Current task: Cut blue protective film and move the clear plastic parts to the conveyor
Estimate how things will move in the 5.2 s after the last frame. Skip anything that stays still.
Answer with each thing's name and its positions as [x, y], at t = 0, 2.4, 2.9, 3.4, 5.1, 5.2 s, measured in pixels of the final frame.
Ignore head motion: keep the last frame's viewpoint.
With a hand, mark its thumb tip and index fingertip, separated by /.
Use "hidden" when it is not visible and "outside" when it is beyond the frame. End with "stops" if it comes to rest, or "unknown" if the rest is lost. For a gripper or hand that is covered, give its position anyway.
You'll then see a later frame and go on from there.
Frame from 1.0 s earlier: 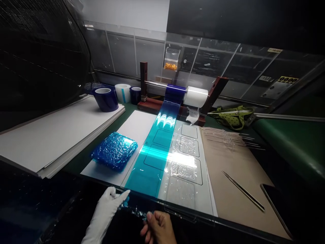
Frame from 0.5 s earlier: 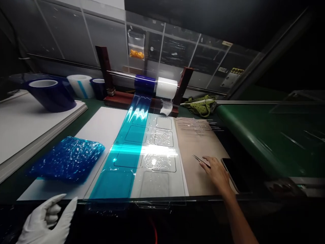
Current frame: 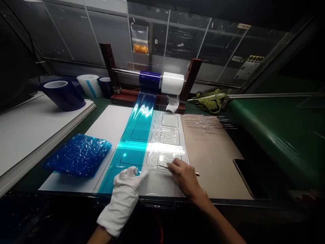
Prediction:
slim craft knife: [178, 170] [183, 149] [175, 139] [205, 159] hidden [183, 166]
film-covered clear plastic plate: [165, 156] [165, 156] [165, 156] [166, 156] [140, 129] [140, 129]
right hand: [172, 166]/[168, 167] [176, 146]/[177, 149] [166, 141]/[168, 141] [196, 156]/[195, 160] unknown

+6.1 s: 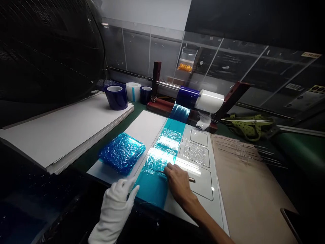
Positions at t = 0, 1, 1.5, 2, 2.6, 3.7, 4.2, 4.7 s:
slim craft knife: [175, 176] [208, 204] [208, 197] [171, 147] [200, 159] [198, 195] [205, 194] [215, 183]
plastic plate with blue film: [151, 189] [122, 146] [123, 150] [123, 150] [123, 150] [123, 150] hidden hidden
film-covered clear plastic plate: [159, 161] [159, 161] [159, 161] [159, 161] [159, 161] [172, 187] [123, 147] [127, 154]
left hand: [137, 186]/[132, 183] [100, 150]/[103, 148] [104, 146]/[86, 139] [158, 152]/[156, 148] [158, 152]/[156, 148] [166, 192]/[143, 163] [115, 134]/[115, 132] [139, 134]/[130, 119]
right hand: [169, 171]/[166, 176] [205, 205]/[203, 206] [205, 192]/[204, 193] [165, 144]/[166, 144] [194, 155]/[191, 161] [186, 190]/[185, 191] [197, 185]/[192, 185] [216, 182]/[214, 181]

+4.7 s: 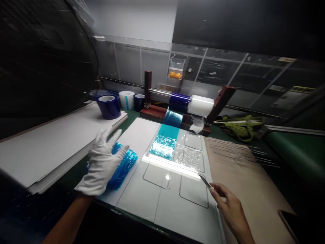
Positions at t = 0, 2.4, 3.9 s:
slim craft knife: [211, 188] [255, 223] [255, 223]
left hand: [128, 144]/[119, 130] [180, 207]/[176, 204] unknown
right hand: [210, 188]/[208, 187] [287, 145]/[283, 158] unknown

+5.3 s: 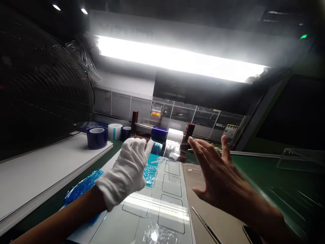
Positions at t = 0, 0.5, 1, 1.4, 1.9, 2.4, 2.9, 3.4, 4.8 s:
slim craft knife: [206, 225] [206, 225] [204, 218] outside outside outside [217, 242] outside outside
clear plastic plate: [145, 161] [133, 199] [145, 231] outside outside outside outside outside outside
clear plastic plate: [189, 175] [207, 201] [207, 197] stops
left hand: [139, 174]/[149, 139] [137, 218]/[136, 175] unknown
right hand: [198, 181]/[194, 139] [211, 216]/[212, 182] [203, 212]/[204, 217] outside outside outside [205, 238]/[206, 233] unknown

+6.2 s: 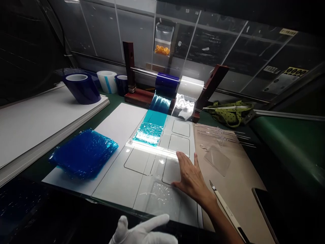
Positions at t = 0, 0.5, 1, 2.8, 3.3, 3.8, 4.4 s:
slim craft knife: [227, 210] [227, 210] [227, 210] [227, 210] [227, 210] [222, 201] outside
clear plastic plate: [218, 160] [213, 158] [181, 181] [179, 236] [164, 224] [150, 212] outside
right hand: [174, 181]/[175, 151] [213, 150]/[214, 150] [221, 164]/[212, 164] outside unknown

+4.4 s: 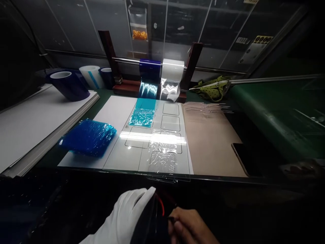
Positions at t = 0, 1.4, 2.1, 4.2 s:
slim craft knife: [172, 220] [176, 216] [214, 151] [214, 151]
clear plastic plate: [150, 218] [148, 228] [85, 219] [154, 163]
left hand: [151, 221]/[158, 191] [146, 231]/[153, 195] [70, 204]/[103, 194] [150, 150]/[138, 137]
right hand: [174, 217]/[168, 234] outside/[176, 228] [157, 204]/[161, 204] [145, 175]/[153, 148]

